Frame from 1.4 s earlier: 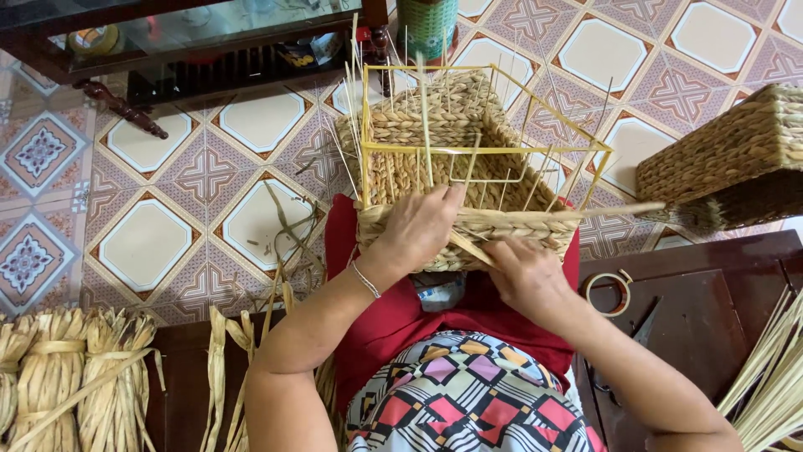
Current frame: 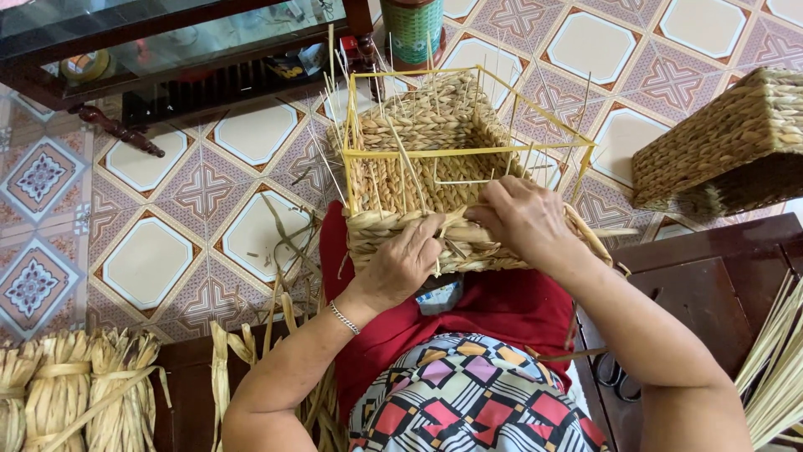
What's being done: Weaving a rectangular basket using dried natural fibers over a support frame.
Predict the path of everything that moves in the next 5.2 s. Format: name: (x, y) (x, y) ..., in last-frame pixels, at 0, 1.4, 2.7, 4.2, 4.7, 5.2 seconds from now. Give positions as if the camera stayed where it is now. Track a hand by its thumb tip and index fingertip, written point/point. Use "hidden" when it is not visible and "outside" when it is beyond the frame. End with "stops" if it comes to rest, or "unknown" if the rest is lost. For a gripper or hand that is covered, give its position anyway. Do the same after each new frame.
left hand: (436, 246)/(428, 247) (448, 225)/(452, 204) (443, 224)/(439, 198) (459, 213)/(457, 219) (453, 214)/(454, 208) (465, 221)/(462, 217)
right hand: (470, 211)/(492, 205) (624, 220)/(576, 216) (466, 206)/(466, 202) (505, 226)/(504, 216) (552, 218)/(540, 224) (477, 237)/(493, 210)

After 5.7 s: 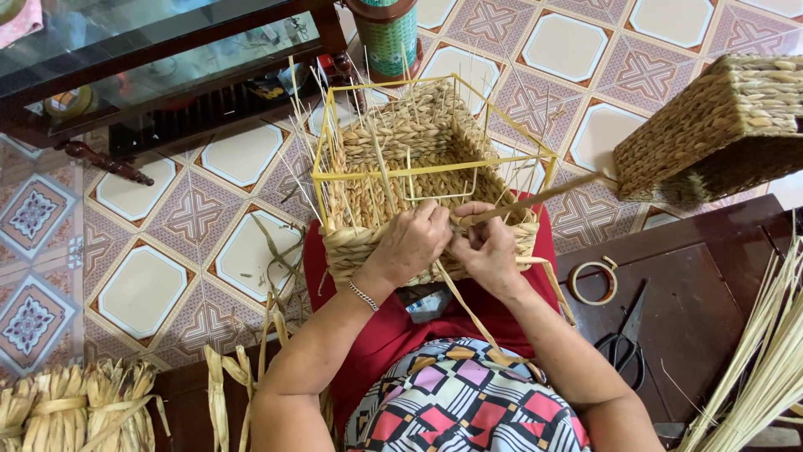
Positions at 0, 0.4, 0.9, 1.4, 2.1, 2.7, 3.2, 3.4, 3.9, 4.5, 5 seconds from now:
partly woven basket with yellow wire frame: (429, 201) (426, 197) (426, 200) (418, 198) (423, 199) (418, 201) stops
left hand: (449, 227)/(439, 224) (435, 208)/(434, 206) (441, 204)/(444, 197) (446, 220)/(454, 216) (468, 241)/(461, 227) (453, 226)/(446, 227) (452, 222)/(462, 203) (455, 234)/(475, 215) (481, 240)/(485, 212) (468, 215)/(470, 211) (481, 225)/(495, 213)
right hand: (457, 237)/(463, 213) (477, 232)/(484, 225) (492, 253)/(492, 254) (504, 276)/(501, 264) (521, 216)/(524, 207) (481, 240)/(502, 239) (498, 284)/(510, 274) (529, 240)/(544, 234) (530, 218)/(539, 228) (500, 240)/(519, 234) (527, 263)/(533, 248)

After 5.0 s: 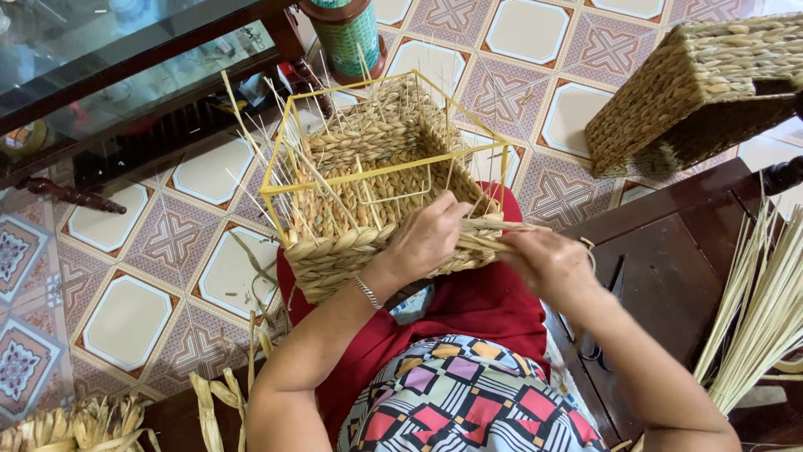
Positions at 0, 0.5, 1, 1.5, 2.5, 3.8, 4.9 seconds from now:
partly woven basket with yellow wire frame: (385, 203) (382, 204) (382, 205) (379, 202) (392, 201) (382, 204) (370, 213)
left hand: (456, 222)/(468, 208) (479, 243)/(466, 231) (471, 229)/(471, 208) (459, 232)/(452, 229) (476, 237)/(497, 207) (371, 250)/(360, 239) (246, 253)/(256, 252)
right hand: (504, 256)/(508, 240) (520, 226)/(529, 218) (537, 208)/(525, 212) (473, 217)/(495, 212) (513, 222)/(523, 219) (493, 212)/(496, 213) (478, 191)/(477, 195)

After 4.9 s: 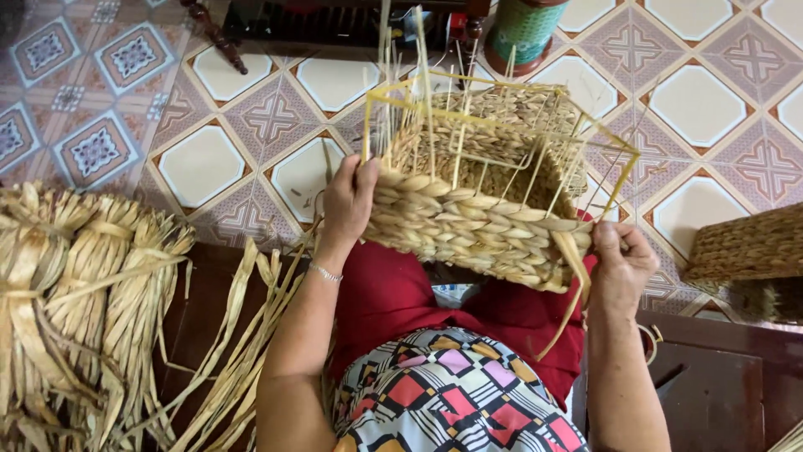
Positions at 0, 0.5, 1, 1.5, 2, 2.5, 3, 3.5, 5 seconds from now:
long dried fiber strand: hidden hidden hidden (314, 327) (320, 320) (530, 271) (627, 326) (787, 334) (710, 303)
left hand: (374, 165)/(374, 170) (394, 175)/(386, 177) (341, 200)/(341, 199) (331, 291)/(318, 288) (330, 291)/(331, 286) (505, 274)/(510, 258) (544, 270)/(540, 265) (584, 236)/(584, 227) (577, 233)/(603, 219)
right hand: (604, 225)/(599, 228) (612, 224)/(605, 227) (615, 225)/(610, 229) (614, 234)/(609, 236) (620, 241)/(633, 228) (545, 295)/(554, 277) (789, 292)/(770, 290) (697, 236)/(697, 241) (634, 270)/(639, 257)

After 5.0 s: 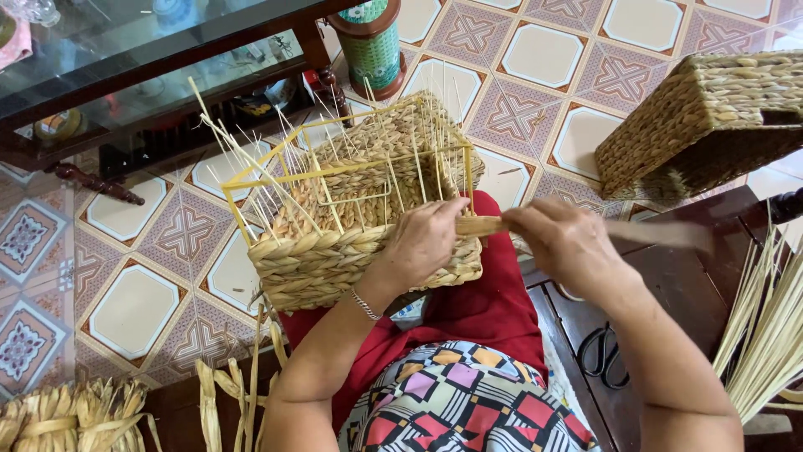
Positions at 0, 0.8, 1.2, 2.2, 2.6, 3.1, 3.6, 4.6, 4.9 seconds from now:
partly woven basket with yellow wire frame: (358, 218) (361, 218) (359, 219) (355, 221) (350, 224) (305, 216) (279, 247) (369, 193) (378, 195)
long dried fiber strand: (577, 230) (523, 244) (516, 254) (580, 209) (524, 242) (415, 216) (304, 248) (364, 238) (376, 234)
left hand: (453, 217)/(466, 195) (461, 208)/(459, 212) (477, 200)/(460, 199) (474, 204)/(458, 220) (478, 213)/(455, 224) (342, 215)/(322, 241) (165, 292)/(154, 315) (252, 257)/(219, 240) (268, 251)/(270, 235)
right hand: (507, 230)/(505, 217) (475, 197)/(460, 180) (497, 199)/(481, 183) (524, 208)/(530, 203) (475, 216)/(484, 223) (459, 205)/(465, 218) (392, 188)/(391, 175) (463, 182)/(477, 154) (350, 244)/(345, 228)

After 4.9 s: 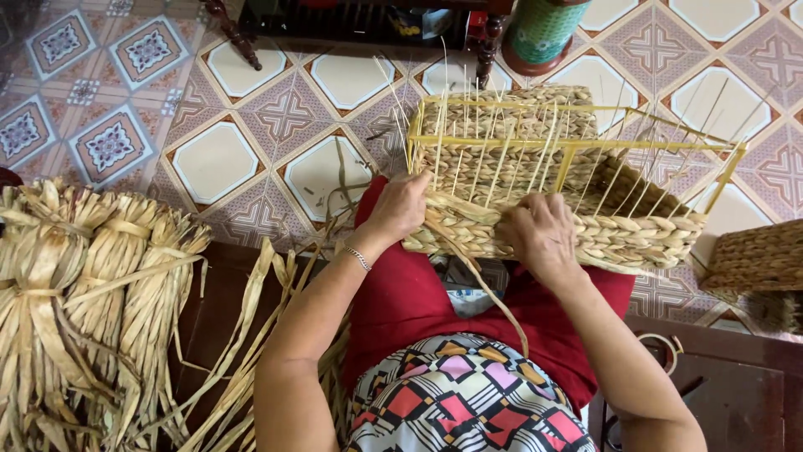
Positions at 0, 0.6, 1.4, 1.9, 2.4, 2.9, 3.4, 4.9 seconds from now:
long dried fiber strand: (533, 229) (596, 189) (556, 255) (559, 259) (578, 268) (520, 262) (526, 262) (539, 279)
left hand: (416, 184)/(427, 172) (450, 223)/(431, 211) (444, 191)/(439, 180) (448, 197)/(444, 207) (450, 235)/(458, 217) (458, 227)/(453, 211) (457, 198)/(456, 180) (436, 273)/(433, 267)
right hand: (504, 223)/(513, 208) (509, 178)/(509, 176) (470, 228)/(489, 229) (455, 242)/(459, 243) (465, 209)/(479, 206) (470, 216)/(483, 208) (486, 228)/(503, 230) (457, 263)/(452, 252)

